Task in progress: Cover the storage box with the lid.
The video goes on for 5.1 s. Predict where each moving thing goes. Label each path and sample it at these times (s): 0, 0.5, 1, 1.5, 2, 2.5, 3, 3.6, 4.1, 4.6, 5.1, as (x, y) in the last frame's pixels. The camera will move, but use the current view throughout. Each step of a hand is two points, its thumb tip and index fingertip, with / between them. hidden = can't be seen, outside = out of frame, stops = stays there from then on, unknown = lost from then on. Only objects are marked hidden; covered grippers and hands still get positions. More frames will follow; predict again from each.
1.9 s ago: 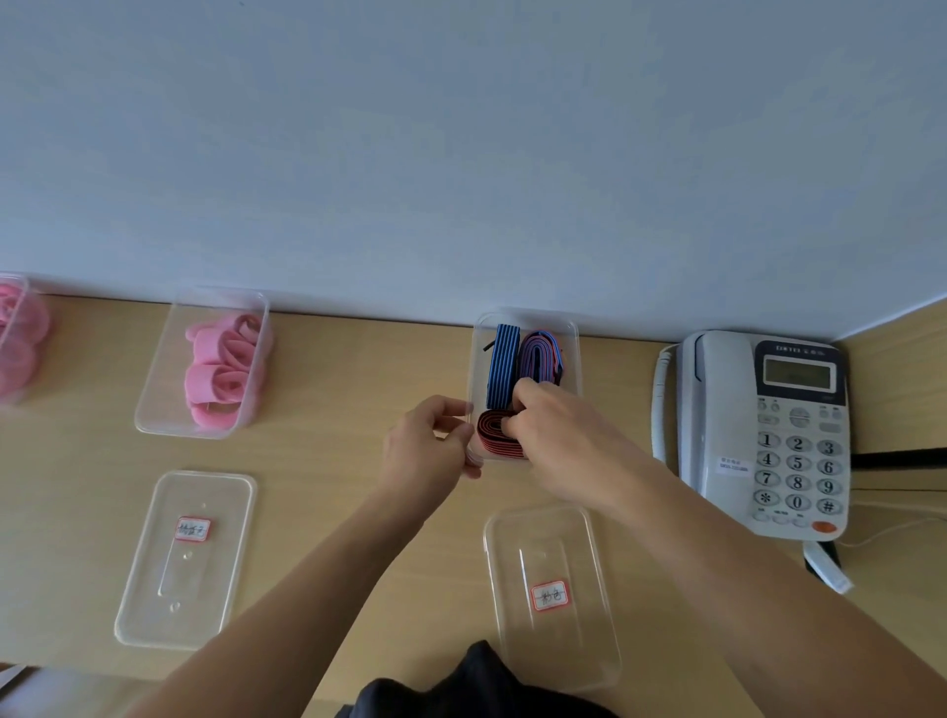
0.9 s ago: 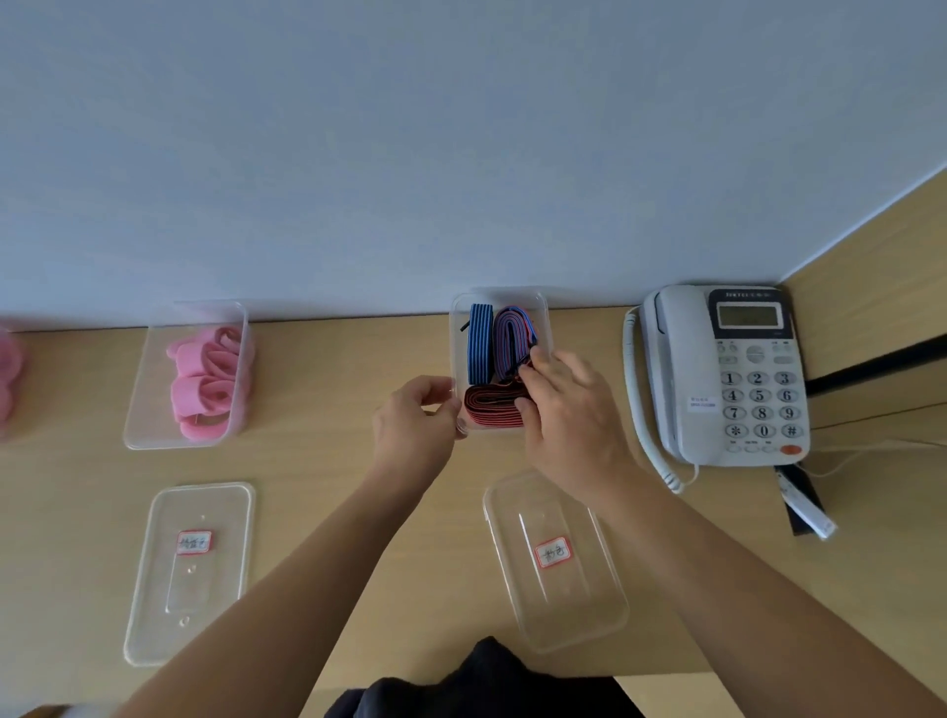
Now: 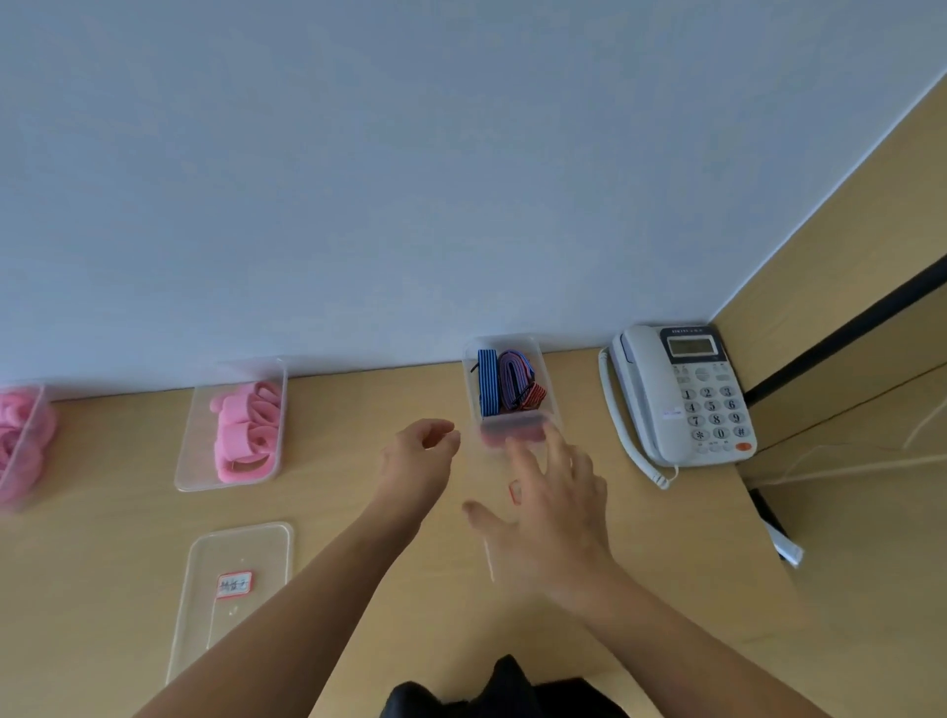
clear plastic lid with label: (530, 496) (506, 392) (508, 394) (508, 396) (509, 396) (511, 398) (507, 397) (511, 392) (519, 387) stops
clear plastic lid with label: (232, 604) (232, 604) (232, 604) (232, 604) (232, 604) (232, 604) (232, 604) (232, 604) (232, 604) (169, 620) (226, 427)
left hand: (450, 430)/(453, 424) (469, 370)/(470, 373) (471, 375)/(468, 377) (467, 379)/(466, 377) (472, 377)/(469, 376) (470, 341)/(467, 360) (469, 343)/(461, 362) (451, 358)/(448, 382) (198, 559)/(192, 546) (80, 586)/(92, 553) (169, 416)/(175, 406)
right hand: (468, 504)/(506, 449) (462, 391)/(503, 355) (464, 384)/(505, 353) (472, 393)/(507, 351) (473, 384)/(498, 343) (474, 385)/(493, 345) (468, 430)/(507, 371) (474, 420)/(509, 367) (259, 604)/(274, 567) (83, 682)/(141, 594) (154, 448)/(218, 395)

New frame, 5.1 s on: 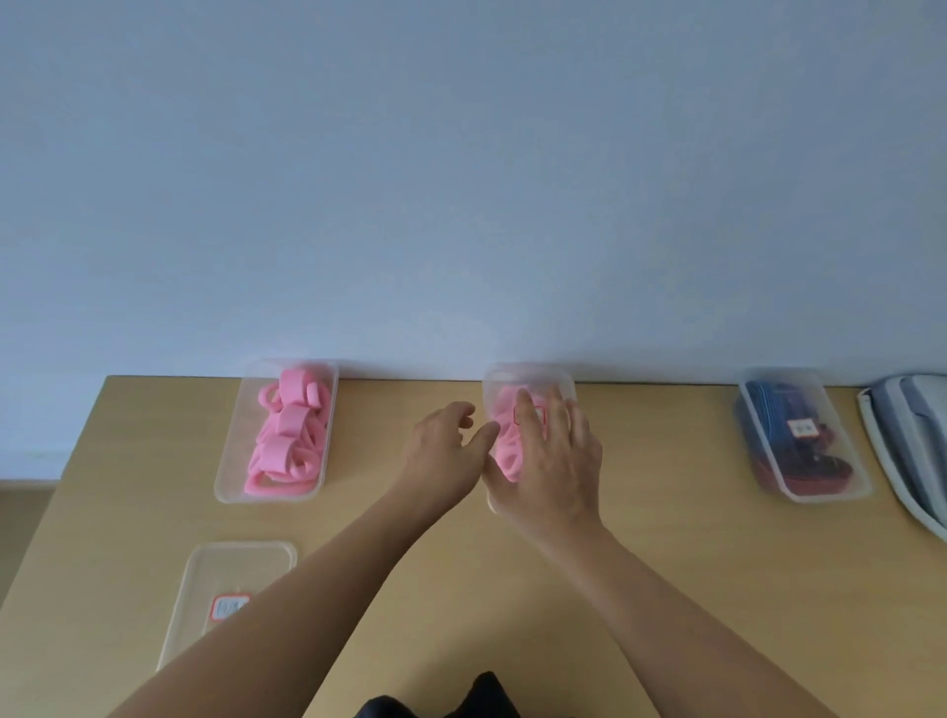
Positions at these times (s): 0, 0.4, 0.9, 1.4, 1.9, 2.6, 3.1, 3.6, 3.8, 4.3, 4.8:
clear plastic lid with label: (225, 622) (225, 622) (225, 622) (225, 622) (225, 622) (225, 622) (225, 622) (212, 625) (252, 503) (299, 428) (301, 432)
left hand: (492, 422)/(472, 407) (487, 412)/(485, 416) (491, 423)/(486, 424) (486, 423)/(496, 378) (491, 422)/(493, 369) (460, 444)/(452, 418) (183, 553)/(187, 527) (106, 551)/(127, 531) (135, 487)/(148, 486) (243, 405)/(244, 410) (257, 412)/(247, 415)
right hand: (483, 454)/(524, 403) (481, 444)/(520, 396) (516, 432)/(534, 387) (515, 416)/(526, 376) (490, 481)/(544, 423) (481, 477)/(528, 415) (204, 635)/(257, 564) (89, 708)/(162, 597) (138, 556)/(211, 464) (203, 448)/(269, 384) (215, 447)/(269, 383)

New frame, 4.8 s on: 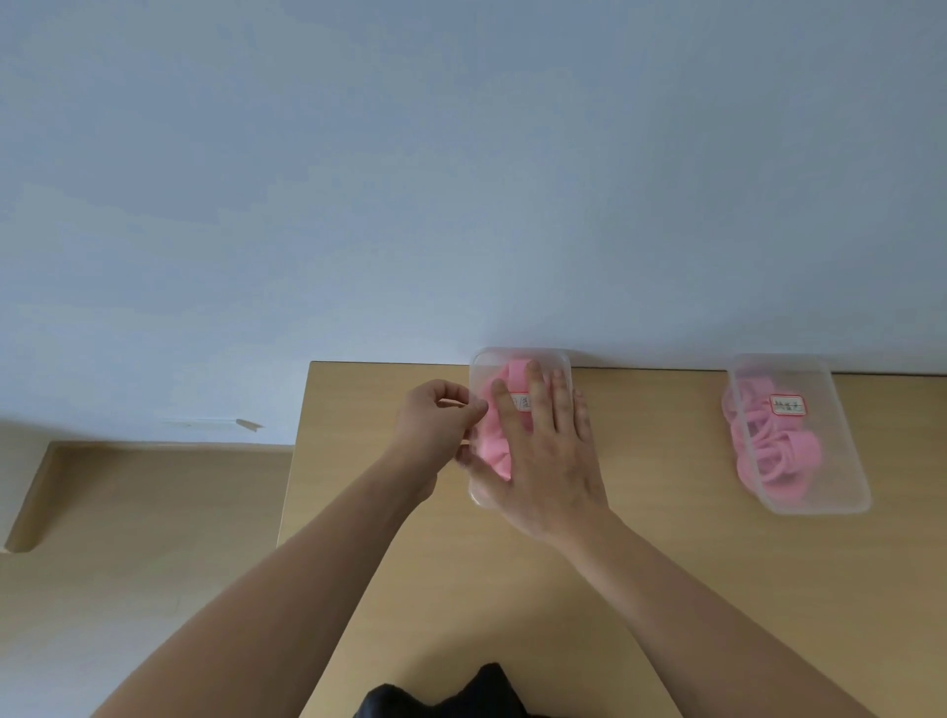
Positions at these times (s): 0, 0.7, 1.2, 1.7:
left hand: (482, 406)/(473, 408) (481, 419)/(469, 359) (487, 499)/(466, 405) (491, 487)/(471, 399)
right hand: (466, 448)/(500, 376) (499, 443)/(531, 380) (513, 446)/(528, 391) (514, 444)/(530, 387)

